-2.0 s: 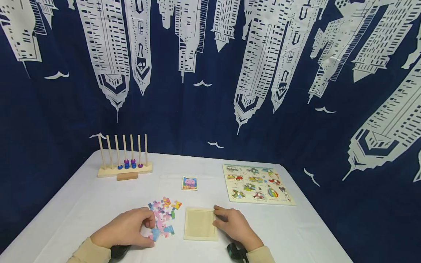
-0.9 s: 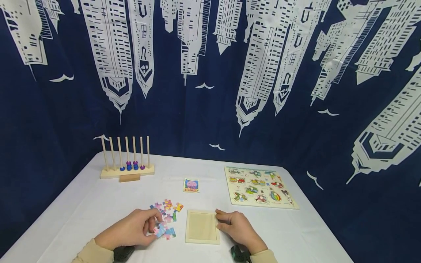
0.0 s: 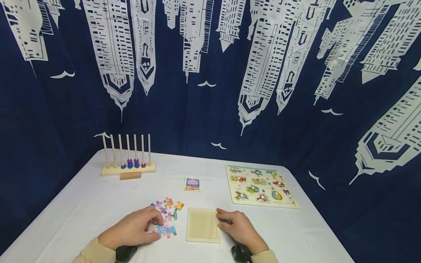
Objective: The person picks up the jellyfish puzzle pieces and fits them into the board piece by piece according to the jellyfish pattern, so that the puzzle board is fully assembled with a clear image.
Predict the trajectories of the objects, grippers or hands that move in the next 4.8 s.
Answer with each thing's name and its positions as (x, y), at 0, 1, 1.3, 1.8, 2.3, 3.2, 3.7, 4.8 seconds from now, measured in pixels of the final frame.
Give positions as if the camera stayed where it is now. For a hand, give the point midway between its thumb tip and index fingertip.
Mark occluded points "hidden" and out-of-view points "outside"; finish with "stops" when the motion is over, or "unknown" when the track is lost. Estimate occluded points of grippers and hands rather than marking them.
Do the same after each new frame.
light blue corner puzzle piece with pink tab: (160, 230) (198, 225) (203, 222) (205, 220) (212, 217) stops
left hand: (166, 231) (202, 220) (208, 219) (211, 235) (219, 233) (218, 233) (216, 225) (169, 227)

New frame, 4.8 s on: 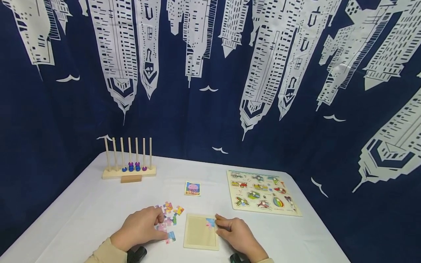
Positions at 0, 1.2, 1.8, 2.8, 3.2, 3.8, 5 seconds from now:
pink puzzle piece with jellyfish eyes: (162, 227) (166, 226) (177, 222) (203, 222) (203, 222) (203, 222) (206, 222)
left hand: (169, 231) (168, 229) (180, 220) (203, 218) (204, 220) (207, 222) (210, 222)

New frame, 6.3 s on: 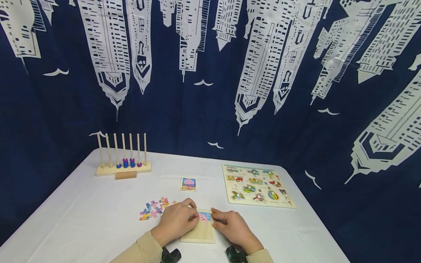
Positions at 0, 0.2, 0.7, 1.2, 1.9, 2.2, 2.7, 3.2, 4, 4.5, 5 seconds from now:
blue corner puzzle piece with green edge: hidden hidden (165, 233) (165, 233) (167, 233) (167, 231) (169, 221) (179, 218) (189, 216) stops
left hand: (204, 218) (201, 212) (157, 195) (164, 213) (172, 234) (173, 231) (176, 220) (183, 214) (193, 212) stops

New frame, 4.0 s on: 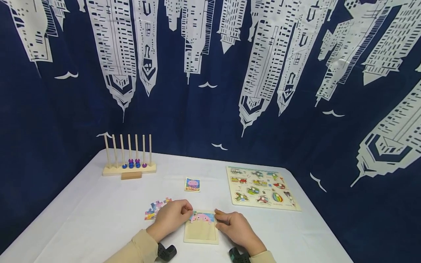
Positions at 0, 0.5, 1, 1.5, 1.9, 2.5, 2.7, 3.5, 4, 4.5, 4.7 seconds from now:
left hand: (197, 213) (197, 213) (198, 214) (202, 216) (202, 216) (202, 213) (195, 208) (157, 198) (152, 206) (163, 213) (164, 213)

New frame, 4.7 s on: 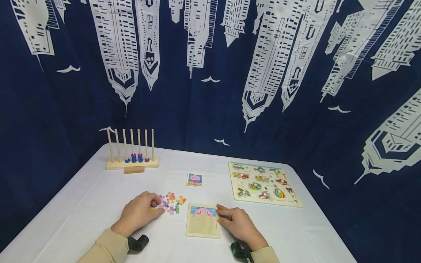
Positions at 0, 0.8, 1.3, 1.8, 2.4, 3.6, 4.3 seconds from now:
blue and pink edge puzzle piece: (158, 199) (158, 199) (158, 199) (157, 199) (160, 196) (175, 206) (201, 214)
left hand: (166, 208) (166, 207) (154, 199) (161, 200) (163, 194) (178, 206) (203, 211)

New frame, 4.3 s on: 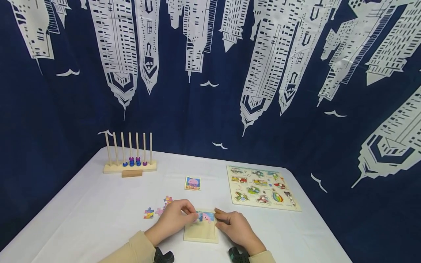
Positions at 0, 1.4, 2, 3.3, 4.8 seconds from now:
blue and pink edge puzzle piece: (199, 218) (211, 225) stops
left hand: (201, 215) (215, 227) (216, 226) (215, 226) (164, 212)

